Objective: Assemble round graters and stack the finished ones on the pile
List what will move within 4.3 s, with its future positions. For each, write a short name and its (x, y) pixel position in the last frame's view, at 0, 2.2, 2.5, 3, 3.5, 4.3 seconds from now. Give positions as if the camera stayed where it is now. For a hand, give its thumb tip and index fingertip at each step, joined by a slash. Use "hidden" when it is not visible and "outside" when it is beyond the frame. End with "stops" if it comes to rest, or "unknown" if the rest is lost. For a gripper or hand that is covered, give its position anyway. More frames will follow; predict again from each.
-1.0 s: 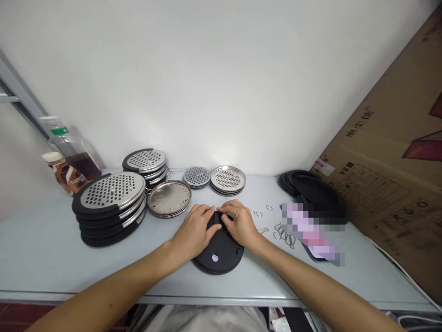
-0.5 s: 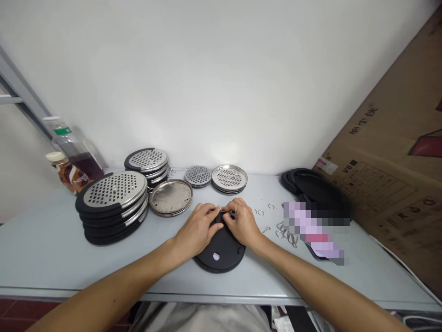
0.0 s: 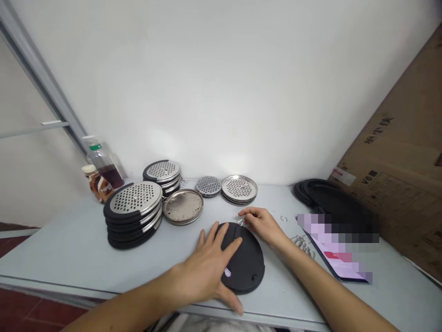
round grater with black cover: (237, 257) (157, 164) stops
shallow round steel tray: (183, 205) (177, 202) (181, 206) (182, 202) (224, 219) (229, 238)
left hand: (245, 316)/(241, 239) (205, 212)/(209, 202) (206, 228)/(202, 213) (194, 211)/(196, 216) (229, 233)/(230, 236) (216, 194)/(204, 177)
right hand: (245, 217)/(238, 216) (232, 217)/(235, 220) (233, 223)/(232, 224) (231, 222)/(231, 222) (242, 204)/(239, 214) (243, 216)/(240, 220)

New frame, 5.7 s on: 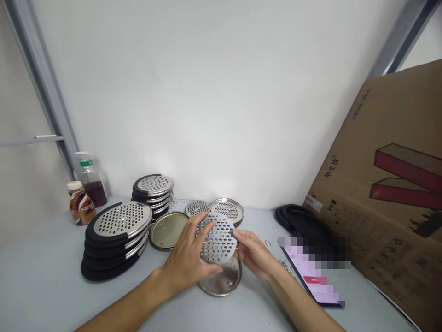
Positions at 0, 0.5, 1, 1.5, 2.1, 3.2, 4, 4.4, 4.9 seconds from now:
flat perforated steel disc: (216, 239) (214, 239) (214, 242) (214, 241) (218, 257) (218, 264) (221, 249) (221, 248) (218, 253)
left hand: (218, 267)/(217, 224) (217, 267)/(214, 227) (220, 272)/(215, 232) (224, 273)/(215, 233) (222, 268)/(224, 245) (220, 283)/(221, 251) (221, 278)/(215, 225) (220, 277)/(215, 226) (220, 287)/(224, 243)
right hand: (232, 229)/(222, 237) (229, 231)/(218, 238) (229, 230)/(219, 238) (229, 230)/(221, 238) (227, 231)/(228, 248) (222, 237)/(228, 255) (229, 229)/(227, 240) (229, 229)/(228, 239) (226, 233)/(229, 247)

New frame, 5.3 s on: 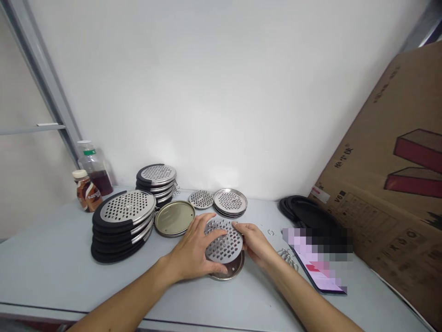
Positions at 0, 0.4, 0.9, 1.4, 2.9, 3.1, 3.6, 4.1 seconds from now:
flat perforated steel disc: (222, 241) (230, 235) (219, 249) stops
left hand: (224, 273)/(227, 230) (206, 224)/(207, 212) (213, 263)/(219, 235) stops
right hand: (231, 220)/(234, 233) (239, 216)/(240, 228) (230, 231)/(227, 234) (231, 261)/(225, 233) (230, 269)/(224, 238) stops

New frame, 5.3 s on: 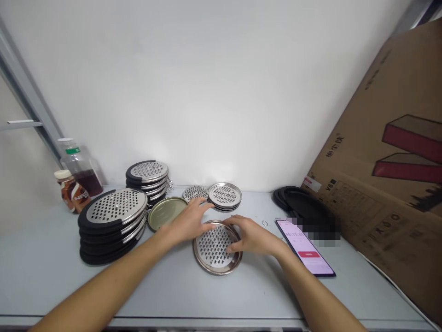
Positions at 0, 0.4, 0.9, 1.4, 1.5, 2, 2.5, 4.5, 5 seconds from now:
rimmed perforated steel lid: (224, 194) (227, 194) (235, 186) (223, 229) (222, 237) (219, 244) stops
left hand: (215, 227)/(216, 207) (224, 204)/(221, 210) (228, 189)/(232, 189) (204, 223)/(204, 215) (205, 232)/(204, 223) (207, 235)/(204, 227) (205, 233)/(204, 229) (219, 282)/(225, 239) (218, 283)/(223, 236)
right hand: (229, 252)/(222, 225) (234, 221)/(232, 211) (238, 212)/(241, 203) (239, 226)/(234, 214) (238, 234)/(233, 221) (232, 240)/(229, 228) (231, 236)/(226, 229) unknown

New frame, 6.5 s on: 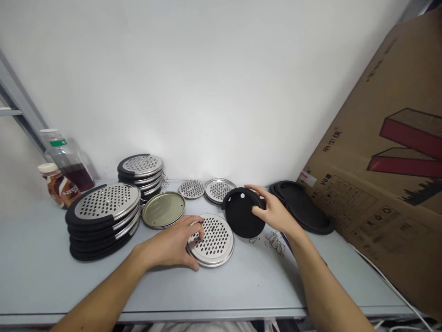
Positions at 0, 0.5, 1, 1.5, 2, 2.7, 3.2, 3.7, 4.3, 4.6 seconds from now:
rimmed perforated steel lid: (211, 239) (209, 230) (209, 235) (210, 236) (213, 234) (212, 221) hidden hidden hidden hidden
round black grater cover: (244, 212) (236, 219) (225, 233) (222, 235) (220, 236) (220, 226) (210, 240) (215, 249) stops
left hand: (196, 271)/(201, 244) (197, 263)/(207, 227) (199, 267)/(210, 231) (200, 270)/(211, 232) (207, 268)/(215, 229) (207, 242)/(205, 206) (201, 217)/(202, 210) (207, 223)/(207, 224) stops
right hand: (255, 208)/(246, 186) (241, 205)/(242, 199) (244, 248)/(233, 213) (240, 258)/(221, 218) (236, 260)/(218, 219) (220, 245)/(218, 217) (224, 230)/(218, 226) (258, 195)/(259, 203) (272, 190)/(273, 201) (274, 189)/(275, 200)

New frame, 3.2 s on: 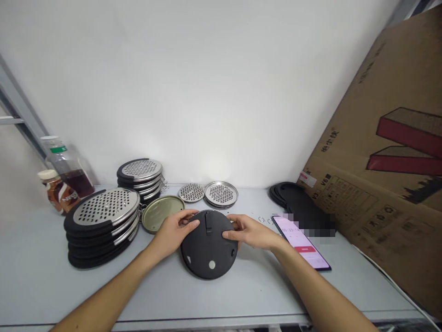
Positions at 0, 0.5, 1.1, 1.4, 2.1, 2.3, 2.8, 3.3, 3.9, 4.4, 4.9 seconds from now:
round black grater cover: (209, 244) (215, 253) (217, 254) (217, 254) (217, 254) (217, 254) (217, 254) (219, 253) (213, 255) stops
left hand: (200, 221)/(202, 214) (206, 227)/(207, 228) (206, 227)/(206, 228) (206, 227)/(207, 228) (211, 240)/(213, 226) (213, 256)/(218, 229) (217, 266)/(223, 238) (218, 269)/(222, 238) (212, 257)/(215, 244) (209, 242)/(216, 230) (218, 228)/(223, 226)
right hand: (224, 234)/(218, 229) (258, 197)/(259, 206) (272, 192)/(273, 203) (274, 191)/(276, 202) (265, 195)/(266, 204) (268, 196)/(269, 202) (275, 189)/(274, 196) (267, 197)/(266, 208) (253, 216)/(250, 214) (249, 225)/(242, 223) (269, 244)/(252, 238)

